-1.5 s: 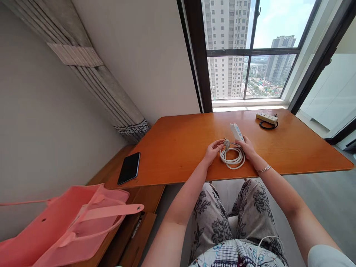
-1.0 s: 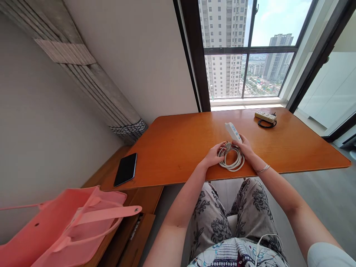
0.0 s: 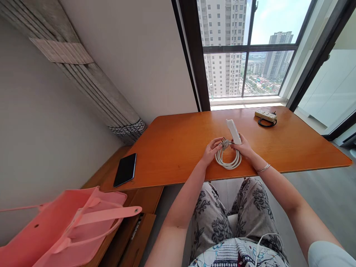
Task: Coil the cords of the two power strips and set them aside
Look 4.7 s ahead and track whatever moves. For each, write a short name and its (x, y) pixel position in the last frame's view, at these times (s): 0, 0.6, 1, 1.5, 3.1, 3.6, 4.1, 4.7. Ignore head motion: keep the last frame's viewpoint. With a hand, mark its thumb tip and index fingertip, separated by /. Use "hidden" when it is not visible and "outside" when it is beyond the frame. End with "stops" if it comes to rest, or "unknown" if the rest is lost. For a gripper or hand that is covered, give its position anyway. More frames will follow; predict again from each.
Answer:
white power strip with white cord: (234, 132) (240, 129) (255, 125) (255, 125) (315, 134) (318, 134) (335, 137) (312, 136)
left hand: (222, 145)/(223, 139) (225, 147)/(219, 140) (222, 147)/(224, 142) (236, 165)/(234, 161) (153, 130)/(142, 122) (203, 139)/(204, 138) (172, 130)/(170, 132) (182, 143)/(179, 147)
right hand: (229, 145)/(233, 136) (233, 141)/(238, 133) (243, 134)/(249, 132) (245, 132)/(252, 131) unknown

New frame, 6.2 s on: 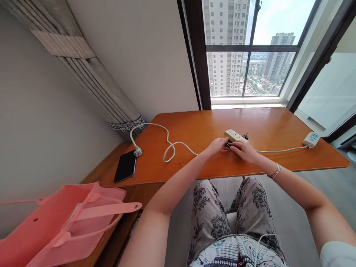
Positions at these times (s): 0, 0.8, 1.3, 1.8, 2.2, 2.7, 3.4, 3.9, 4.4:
yellowish power strip with black cord: (235, 137) (260, 130) (256, 134) (265, 134) (272, 133) (262, 135) (244, 141) (251, 140) (249, 140)
left hand: (229, 138)/(230, 142) (224, 152)/(223, 143) (226, 143)/(222, 146) (212, 137)/(212, 137) (214, 138)/(211, 137) (225, 149)/(224, 147) (229, 161)/(225, 161) (231, 156)/(227, 156) (232, 158)/(228, 150)
right hand: (231, 145)/(228, 145) (251, 138)/(251, 136) (249, 143)/(250, 140) (253, 143)/(257, 139) (261, 142)/(264, 140) (261, 143)/(257, 142) (249, 147)/(240, 146) (256, 145)/(245, 144) (254, 150)/(245, 145)

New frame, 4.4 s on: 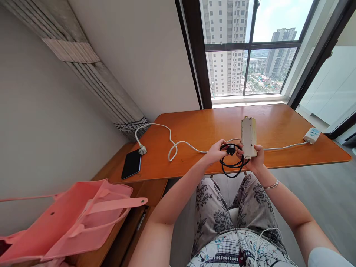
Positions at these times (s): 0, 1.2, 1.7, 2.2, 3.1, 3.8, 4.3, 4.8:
white power strip with white cord: (312, 135) (312, 135) (312, 135) (312, 135) (310, 136) (267, 142) (260, 140) (256, 139)
yellowish power strip with black cord: (249, 137) (337, 136) (333, 137) (325, 137) (322, 142) (272, 151) (268, 147) (262, 147)
left hand: (232, 154)/(228, 147) (135, 128)/(136, 127) (151, 137)/(144, 139) (165, 142)/(158, 140) (190, 149)/(194, 143) (231, 145)/(231, 134) (239, 144)/(240, 134) unknown
right hand: (253, 145)/(245, 141) (329, 134)/(324, 133) (321, 138)/(331, 139) unknown

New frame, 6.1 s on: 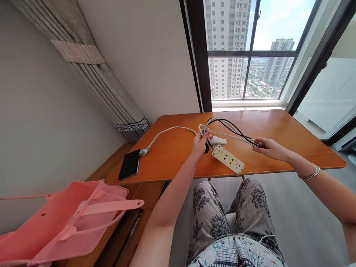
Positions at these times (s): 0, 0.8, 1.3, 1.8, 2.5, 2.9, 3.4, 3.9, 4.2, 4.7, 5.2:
white power strip with white cord: (218, 141) (236, 155) (237, 154) (237, 153) (236, 154) (230, 152) (233, 156) (245, 170) (251, 170) (245, 166) (245, 167)
yellowish power strip with black cord: (228, 159) (245, 164) (245, 164) (245, 165) (244, 165) (226, 182) (229, 179) (219, 181) (224, 196) (217, 186) (226, 186)
left hand: (209, 129)/(208, 134) (207, 132)/(232, 143) (238, 149)/(234, 150) (236, 150)/(223, 127) (228, 143)/(229, 142) (229, 144)/(229, 146) (231, 142)/(225, 132) (233, 139)/(235, 127) (238, 170)/(241, 125) (238, 170)/(239, 128) (227, 165)/(236, 138)
right hand: (251, 148)/(254, 148) (218, 140)/(213, 142) (222, 127)/(220, 130) (233, 130)/(231, 129) (242, 138)/(234, 130) (234, 140)/(230, 142) (237, 148)/(235, 149) (235, 145)/(237, 146) (239, 129)/(239, 134) (235, 132)/(237, 135) (235, 150)/(235, 147)

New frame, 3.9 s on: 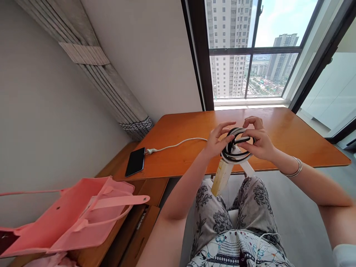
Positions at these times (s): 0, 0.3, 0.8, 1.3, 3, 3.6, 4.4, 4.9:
white power strip with white cord: (247, 168) (254, 168) (248, 164) (248, 165) (258, 171) (240, 156) (249, 151) (238, 160)
yellowish power strip with black cord: (221, 177) (226, 191) (220, 182) (228, 182) (242, 191) (244, 163) (252, 155) (241, 165)
left hand: (235, 136)/(237, 125) (240, 166)/(243, 123) (240, 167)/(241, 125) (229, 162)/(238, 136) unknown
right hand: (237, 142)/(239, 143) (241, 127)/(241, 131) (237, 129)/(239, 133) (237, 147)/(237, 145) (243, 167)/(248, 151) (223, 147)/(227, 128) (248, 131)/(257, 111) (225, 148)/(232, 126)

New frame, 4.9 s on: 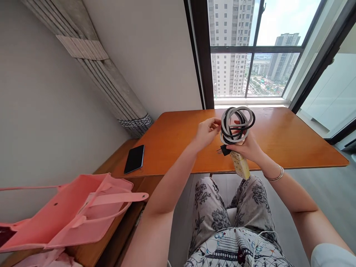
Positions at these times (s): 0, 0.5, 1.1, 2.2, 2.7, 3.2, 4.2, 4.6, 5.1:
white power strip with white cord: (237, 159) (233, 153) (224, 145) (192, 131) (181, 130) (172, 129) (168, 131) stops
yellowish power strip with black cord: (240, 164) (237, 158) (234, 152) (196, 140) (186, 139) (177, 139) (174, 139) stops
right hand: (225, 146)/(232, 125) (223, 140)/(232, 122) (228, 124)/(232, 118) (215, 136)/(215, 134) (218, 141)/(219, 139) (217, 145)/(217, 143) (231, 135)/(232, 136) (232, 135)/(232, 138) (231, 138)/(230, 141)

